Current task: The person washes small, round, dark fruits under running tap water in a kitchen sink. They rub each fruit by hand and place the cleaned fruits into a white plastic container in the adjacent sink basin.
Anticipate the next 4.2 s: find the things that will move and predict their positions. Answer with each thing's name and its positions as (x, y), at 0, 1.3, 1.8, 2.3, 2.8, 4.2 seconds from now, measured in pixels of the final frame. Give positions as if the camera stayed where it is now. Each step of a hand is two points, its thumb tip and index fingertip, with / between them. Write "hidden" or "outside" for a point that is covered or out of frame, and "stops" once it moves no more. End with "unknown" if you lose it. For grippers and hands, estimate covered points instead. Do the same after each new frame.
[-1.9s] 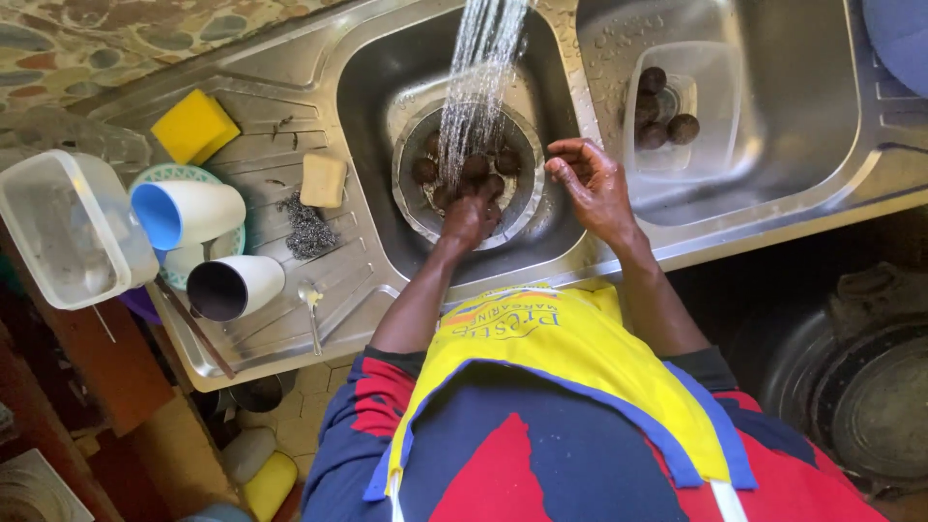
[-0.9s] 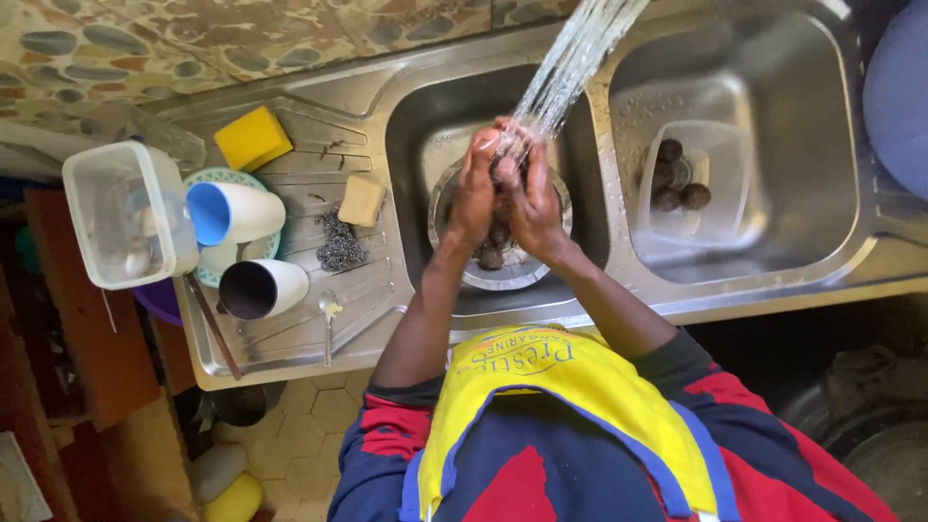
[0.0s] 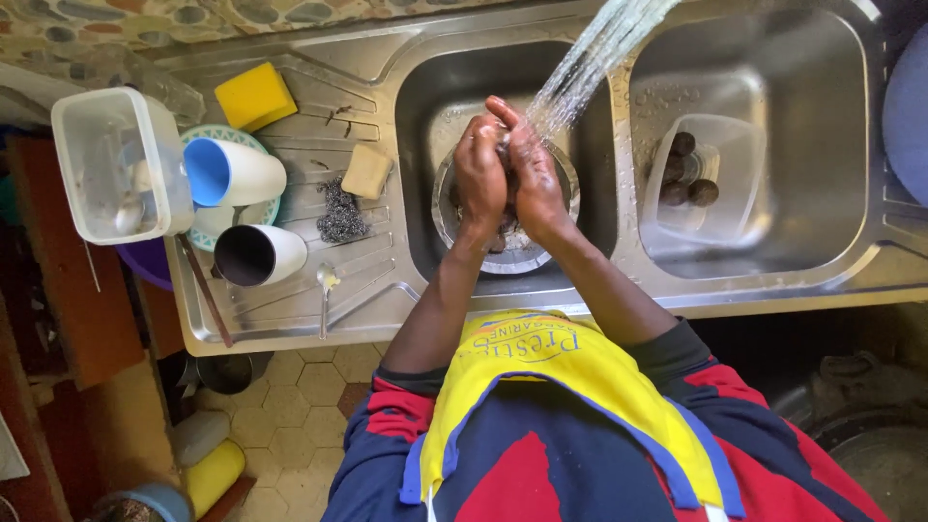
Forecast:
small round dark fruit: (503, 145) (524, 142) (493, 143) (519, 142) (522, 145) (507, 158)
left hand: (489, 129)/(506, 135) (543, 150)/(521, 117) (521, 138)/(499, 116) (513, 121)/(529, 129) (514, 131)/(530, 134) (492, 152)/(518, 148)
right hand: (517, 131)/(493, 103) (569, 114)/(534, 86) (520, 135)/(527, 136) (535, 115)/(512, 106) (530, 128)/(515, 128) (508, 146)/(492, 129)

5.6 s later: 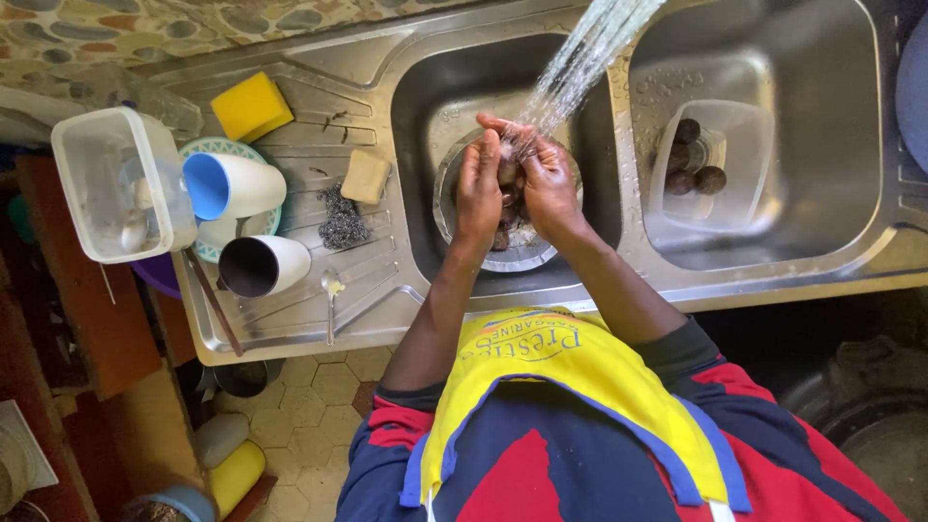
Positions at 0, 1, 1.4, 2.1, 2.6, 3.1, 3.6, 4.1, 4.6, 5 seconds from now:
small round dark fruit: (508, 160) (504, 169) (515, 155) (527, 171) (548, 166) (735, 159) (672, 206) stops
small round dark fruit: hidden hidden hidden hidden hidden hidden hidden (526, 203) (505, 171) (536, 163)
left hand: (488, 135)/(502, 145) (524, 153)/(526, 149) (510, 134)/(519, 134) (335, 133)/(338, 136) (356, 151)/(344, 142) (410, 181)/(412, 174) (472, 182)/(471, 181) (534, 224)/(544, 209) (503, 154)/(508, 150) (532, 147)/(527, 139)
right hand: (522, 125)/(490, 114) (526, 127)/(507, 103) (542, 133)/(513, 109) (539, 167)/(525, 138) (562, 163)/(550, 140) (718, 150)/(736, 138) (715, 154)/(716, 147) (615, 179)/(614, 166) (567, 182)/(576, 148) (553, 135)/(536, 133)

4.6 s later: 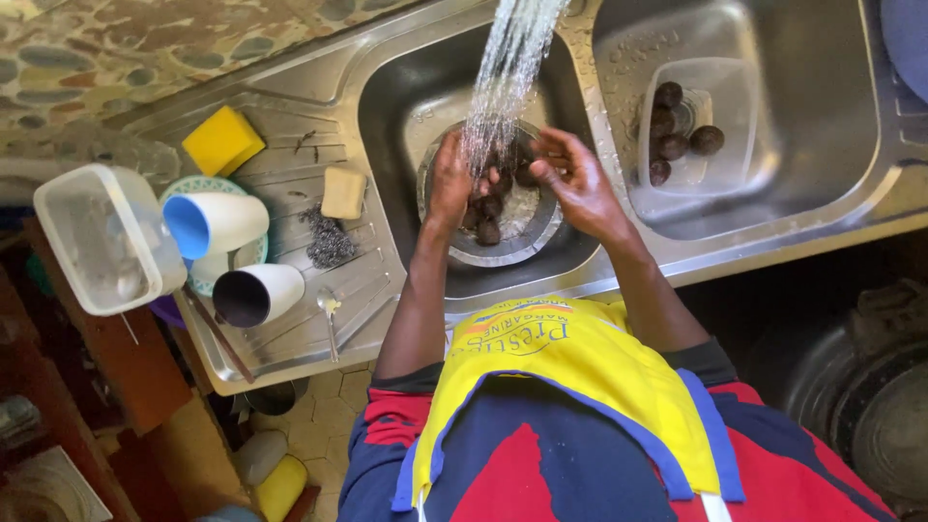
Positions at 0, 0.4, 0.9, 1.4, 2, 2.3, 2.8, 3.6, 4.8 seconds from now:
small round dark fruit: (477, 162) (497, 152) (485, 155) (480, 152) (492, 153) (498, 159) (472, 160) (474, 141) (485, 153)
left hand: (472, 146)/(477, 141) (487, 137)/(486, 129) (464, 142)/(469, 130) (453, 110)/(436, 108) (473, 145)/(472, 123) (487, 164)/(473, 132) (450, 123)/(476, 134) (490, 144)/(456, 118) (503, 150)/(488, 125)
right hand: (531, 167)/(538, 130) (507, 121)/(493, 121) (491, 139)/(474, 133) (487, 129)/(476, 122) (483, 121)/(466, 121) (497, 107)/(478, 132) (472, 138)/(465, 142) (495, 129)/(470, 128) (499, 113)/(470, 106)

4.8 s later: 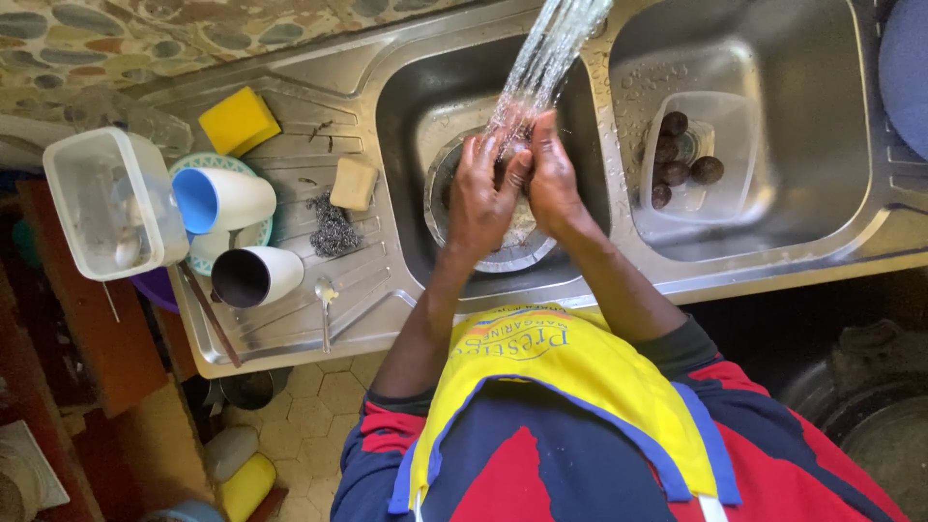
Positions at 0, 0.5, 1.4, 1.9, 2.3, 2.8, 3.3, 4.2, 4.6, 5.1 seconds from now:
small round dark fruit: (509, 152) (519, 156) (495, 138) (509, 138) (511, 141) (498, 120) (519, 141) (499, 133) (506, 143) (514, 147)
left hand: (525, 151)/(512, 127) (506, 137)/(513, 159) (474, 126)/(495, 117) (481, 139)/(491, 137) (524, 147)/(523, 129) (483, 94)/(510, 98) (543, 135)/(531, 120) (499, 119)/(499, 115) (519, 132)/(509, 121) (511, 134)/(514, 133)
right hand: (530, 113)/(499, 105) (525, 105)/(484, 128) (495, 154)/(499, 111) (501, 147)/(516, 111) (533, 119)/(505, 144) (497, 123)/(506, 92) (549, 114)/(554, 71) (517, 132)/(502, 125) (546, 117)/(522, 124) (532, 129)/(498, 139)

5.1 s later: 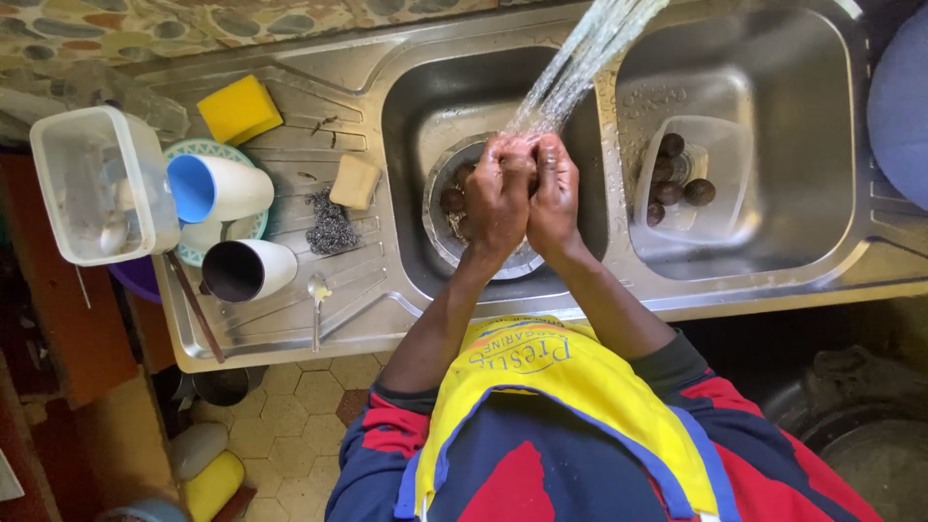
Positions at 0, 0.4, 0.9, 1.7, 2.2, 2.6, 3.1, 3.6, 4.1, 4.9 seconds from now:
small round dark fruit: (525, 162) (507, 156) (513, 165) (510, 160) (508, 159) (502, 162) (510, 160) (530, 155) (512, 151) (512, 155)
left hand: (523, 150)/(524, 149) (527, 153)/(510, 134) (525, 157)/(521, 153) (501, 146)/(510, 138) (522, 157)/(517, 132) (518, 148)/(511, 135) (484, 141)/(499, 133) (325, 148)/(327, 154) (459, 157)/(453, 130) (483, 147)/(487, 134)
right hand: (544, 147)/(510, 154) (532, 146)/(519, 133) (532, 151)/(501, 144) (542, 152)/(562, 121) (538, 152)/(578, 101) (518, 160)/(559, 109) (495, 180)/(510, 134) (507, 172)/(527, 128) (494, 171)/(515, 124) (501, 158)/(498, 139)

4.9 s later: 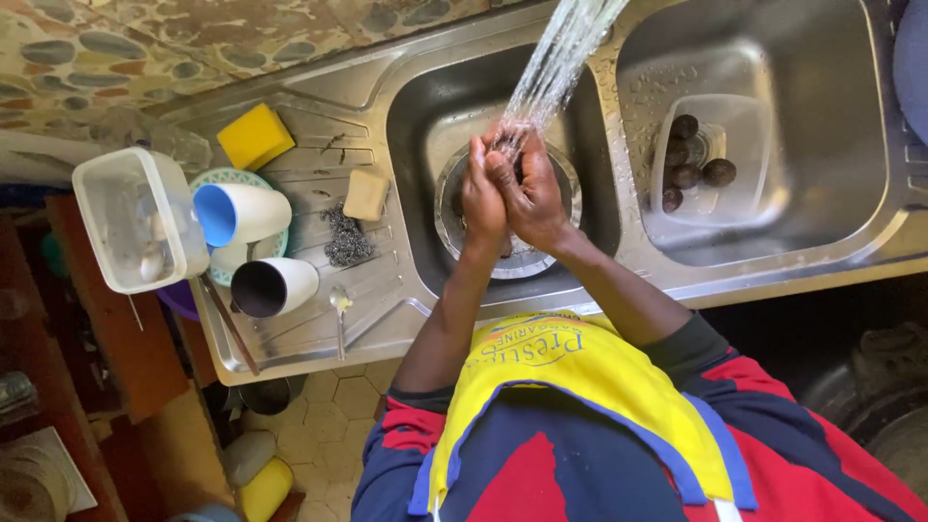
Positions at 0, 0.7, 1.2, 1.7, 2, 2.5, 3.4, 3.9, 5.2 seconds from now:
small round dark fruit: (506, 152) (696, 140) (722, 129) stops
small round dark fruit: hidden hidden hidden hidden hidden (545, 181) (497, 163) (506, 167) (514, 155)
left hand: (478, 147)/(483, 134) (457, 180)/(463, 181) (439, 195)/(450, 188) (437, 215)/(443, 208) (453, 213)/(463, 209) (496, 198)/(500, 198) (491, 154)/(505, 153) (489, 147)/(494, 144) (495, 132)/(522, 131)
right hand: (491, 157)/(487, 139) (719, 121)/(698, 124) (613, 130)/(601, 127) (555, 166)/(544, 166) (535, 177)/(531, 179) (538, 207)/(539, 179) (504, 165)/(486, 138) (512, 149)/(489, 150) (531, 134)/(514, 140)

